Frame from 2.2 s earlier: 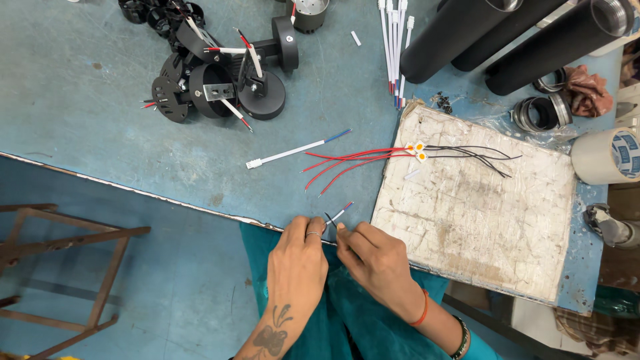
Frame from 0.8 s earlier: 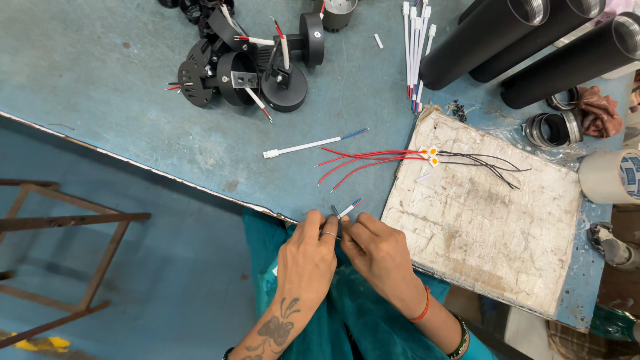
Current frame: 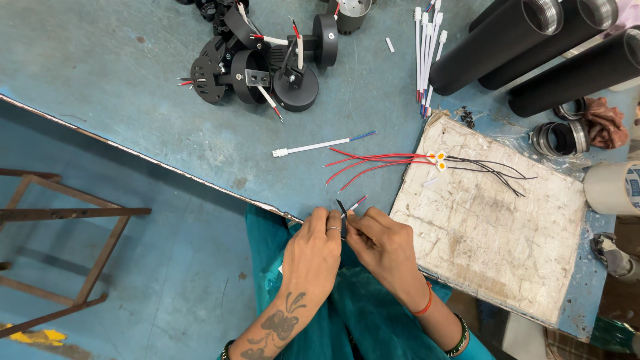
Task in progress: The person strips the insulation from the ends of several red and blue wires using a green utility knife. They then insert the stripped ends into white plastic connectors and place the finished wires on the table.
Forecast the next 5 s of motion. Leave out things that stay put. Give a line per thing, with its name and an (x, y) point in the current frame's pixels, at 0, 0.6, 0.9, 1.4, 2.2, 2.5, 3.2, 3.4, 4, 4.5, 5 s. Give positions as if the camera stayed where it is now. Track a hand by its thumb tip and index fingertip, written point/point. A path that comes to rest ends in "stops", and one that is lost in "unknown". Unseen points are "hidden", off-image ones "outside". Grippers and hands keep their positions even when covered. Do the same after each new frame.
green utility knife: (344, 214) (389, 196) (399, 203) (406, 211) stops
white connector cable with red and blue wires: (347, 212) (339, 221) (352, 225) (375, 255) (376, 269) (373, 269) (367, 259) (364, 254) (371, 251) (375, 265) (374, 258)
left hand: (330, 238)/(332, 214) (329, 225)/(332, 221) (339, 233)/(347, 225) (354, 259)/(370, 252) (356, 265)/(347, 256) (356, 265)/(337, 259) (352, 260)/(341, 249) (353, 257)/(360, 245) (360, 253)/(370, 247) (364, 267)/(378, 253) (356, 255)/(351, 250)
right hand: (348, 225)/(350, 220) (393, 202)/(393, 191) (399, 208)/(404, 191) (372, 261)/(378, 231) (379, 271)/(385, 252) (379, 270)/(385, 254) (375, 260)/(382, 250) (378, 251)/(380, 241) (393, 234)/(406, 225) (380, 267)/(381, 234) (378, 260)/(378, 251)

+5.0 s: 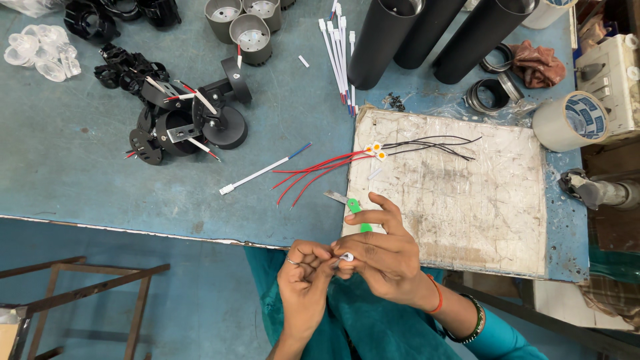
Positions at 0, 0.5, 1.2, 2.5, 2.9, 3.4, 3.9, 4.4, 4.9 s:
white connector cable with red and blue wires: (344, 258) (346, 259) (336, 248) (338, 255) (341, 260) (347, 268) (349, 270) (352, 273) (343, 274)
left hand: (333, 258)/(327, 255) (334, 260)/(326, 257) (337, 262)/(332, 250) (329, 267)/(335, 252) (339, 267)/(341, 258) (338, 270)/(342, 264) (343, 263)/(341, 259) (345, 264)/(342, 260) (339, 267)/(334, 249)
right hand: (340, 260)/(337, 251) (346, 257)/(342, 252) (354, 246)/(343, 237) (346, 252)/(345, 236) (336, 272)/(333, 245) (338, 276)/(339, 249) (343, 270)/(343, 255) (346, 269)/(346, 260) (344, 270)/(328, 244)

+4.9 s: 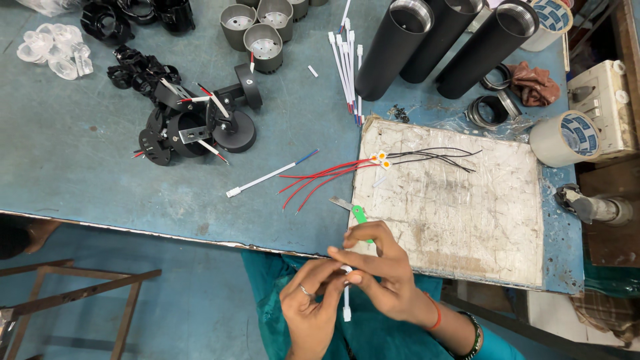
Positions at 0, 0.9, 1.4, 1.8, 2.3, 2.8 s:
green utility knife: (358, 212) (357, 271) (354, 274) (353, 275) (354, 274) (365, 269)
white connector cable with red and blue wires: (347, 281) (335, 286) stops
right hand: (348, 277)/(333, 250) (362, 266)/(358, 258) (359, 269)/(359, 261) (359, 270)/(362, 264) (359, 271)/(362, 265) (374, 264)/(379, 256)

